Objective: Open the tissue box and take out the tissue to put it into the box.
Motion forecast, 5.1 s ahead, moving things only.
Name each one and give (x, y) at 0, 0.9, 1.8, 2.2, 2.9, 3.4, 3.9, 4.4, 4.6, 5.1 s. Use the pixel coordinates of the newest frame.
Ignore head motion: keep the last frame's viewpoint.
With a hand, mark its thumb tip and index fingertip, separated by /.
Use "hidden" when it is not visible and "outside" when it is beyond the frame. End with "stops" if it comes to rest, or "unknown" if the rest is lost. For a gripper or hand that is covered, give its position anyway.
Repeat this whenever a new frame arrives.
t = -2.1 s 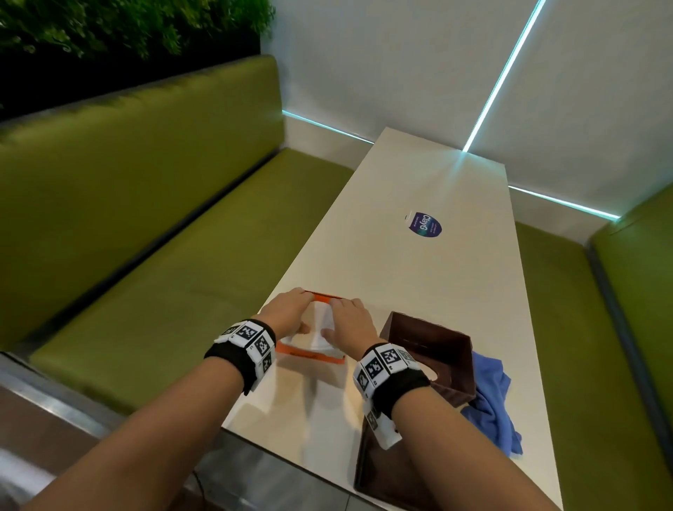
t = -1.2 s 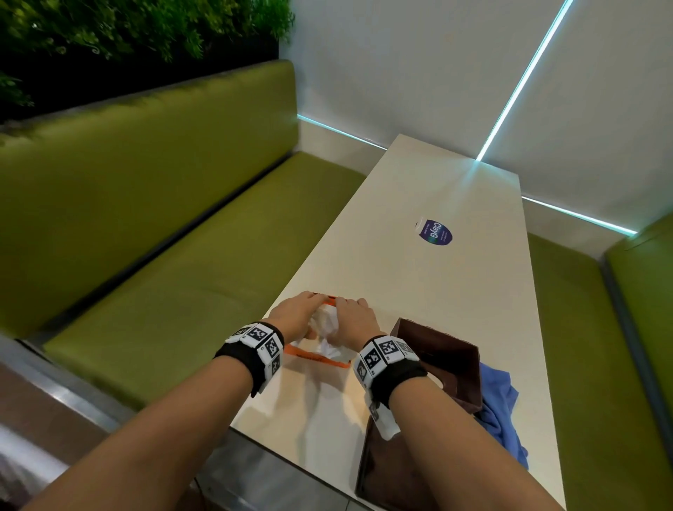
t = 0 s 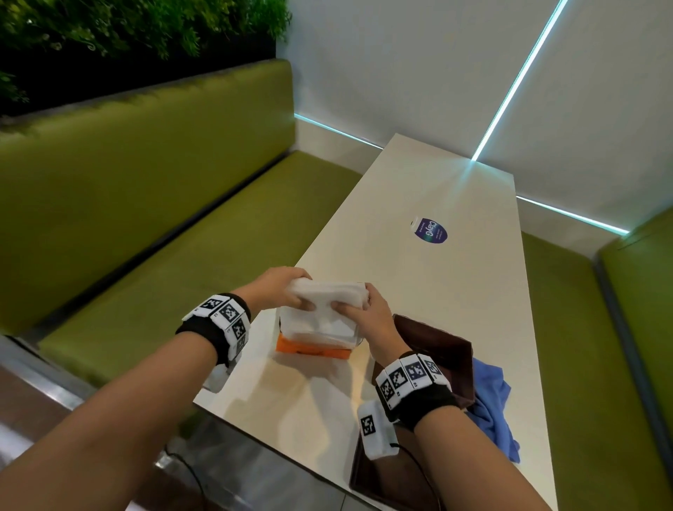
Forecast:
white tissue stack: (324, 309) (360, 283) (414, 332) (422, 357) (463, 337) (454, 360) (439, 358) (430, 361) (426, 359) (414, 351)
brown woven tissue box: (433, 354) (433, 354) (433, 354) (433, 354) (433, 354) (433, 354) (433, 354) (433, 354) (433, 354) (417, 364)
left hand: (316, 308)/(312, 288) (322, 232)/(344, 262) (393, 299)/(391, 298) (405, 303)/(381, 299) (406, 304)/(389, 297) (412, 346)/(424, 332) (411, 359)/(407, 346) (404, 358)/(402, 353) (400, 358)/(398, 360) (355, 308)/(374, 303)
right hand: (334, 304)/(347, 293) (384, 266)/(372, 268) (433, 305)/(398, 302) (417, 330)/(402, 323) (478, 322)/(476, 320) (456, 354)/(472, 350) (443, 366)/(450, 362) (438, 364)/(429, 357) (434, 360)/(423, 350) (413, 328)/(411, 318)

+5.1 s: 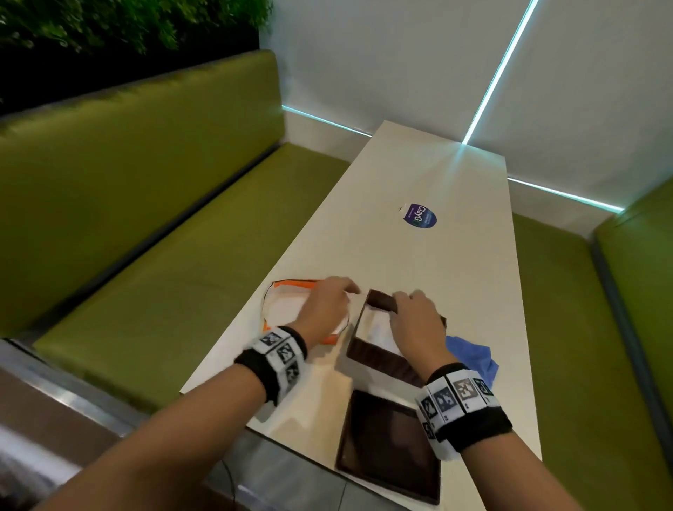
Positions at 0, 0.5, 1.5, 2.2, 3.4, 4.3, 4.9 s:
white tissue stack: (288, 309) (314, 305) (294, 315) (299, 286) (396, 286) (415, 297) (434, 289)
left hand: (337, 293)/(357, 288) (311, 311)/(299, 298) (296, 331)/(311, 307) (283, 300)/(292, 269) (357, 253)/(340, 240) (365, 268)/(359, 272) (397, 270)/(397, 259)
right hand: (396, 310)/(394, 301) (301, 333)/(305, 324) (297, 336)/(311, 311) (310, 300)/(322, 288) (416, 283)/(411, 271) (454, 280)/(447, 278) (462, 285)/(453, 281)

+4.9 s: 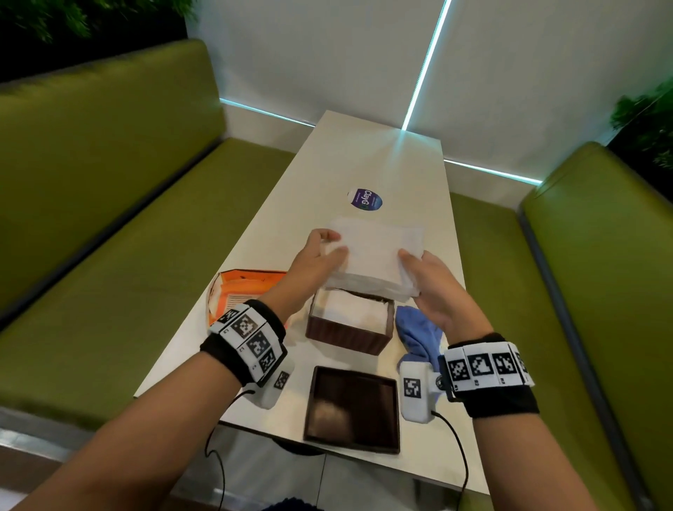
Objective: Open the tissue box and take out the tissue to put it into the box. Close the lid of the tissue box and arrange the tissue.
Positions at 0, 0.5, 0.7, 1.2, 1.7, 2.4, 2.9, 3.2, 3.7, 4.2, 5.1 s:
white tissue stack: (372, 257) (359, 300) (355, 302) (355, 301) (354, 302) (353, 304) (353, 302) (353, 300) (350, 299) (350, 299) hidden
dark brown box lid: (353, 409) (353, 409) (353, 409) (353, 409) (353, 409) (353, 409) (353, 409) (353, 409) (348, 409) (349, 407) (351, 299)
left hand: (340, 245)/(340, 236) (333, 297)/(332, 283) (332, 302)/(329, 287) (316, 300)/(326, 297) (331, 304)/(343, 295) (315, 305)/(335, 292) (311, 303)/(333, 294) (320, 303)/(346, 289) (307, 467)/(309, 440) (305, 424)/(308, 413) (329, 279)/(319, 258)
right hand: (400, 253)/(393, 251) (374, 298)/(384, 295) (373, 302)/(381, 296) (371, 303)/(389, 293) (376, 317)/(362, 295) (385, 316)/(379, 310) (372, 319)/(378, 306) (366, 316)/(369, 298) (350, 475)/(364, 436) (392, 445)/(393, 428) (376, 290)/(385, 279)

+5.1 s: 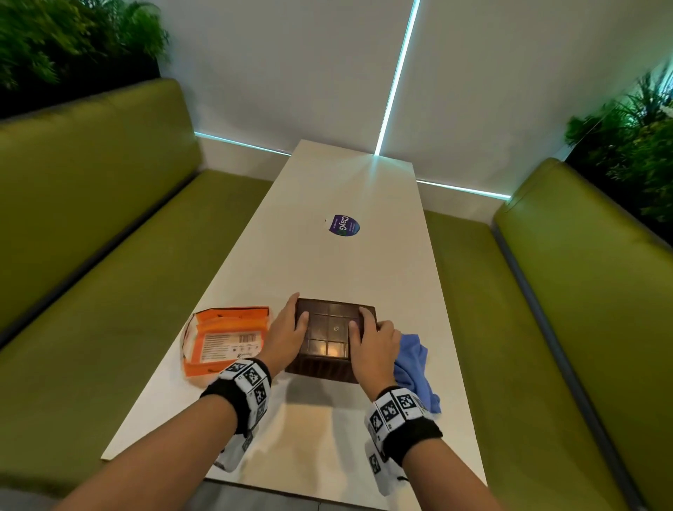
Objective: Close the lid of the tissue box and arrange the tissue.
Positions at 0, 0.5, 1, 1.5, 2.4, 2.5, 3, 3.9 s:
brown woven tissue box: (330, 342) (332, 343) (333, 341) (334, 341) (337, 366) (340, 375) (342, 396) (331, 341)
dark brown box lid: (332, 330) (334, 330) (334, 328) (335, 330) (338, 385) (347, 412) hidden hidden
left hand: (308, 312)/(298, 291) (313, 312)/(307, 310) (309, 308)/(304, 307) (307, 307)/(305, 310) (315, 376)/(302, 320) (325, 415)/(307, 325) (317, 474)/(306, 352) (298, 327)/(306, 318)
right hand: (356, 320)/(364, 307) (355, 318)/(375, 321) (354, 316)/(374, 321) (346, 314)/(354, 325) (398, 346)/(376, 337) (421, 348)/(372, 355) (380, 383)/(362, 379) (358, 328)/(362, 314)

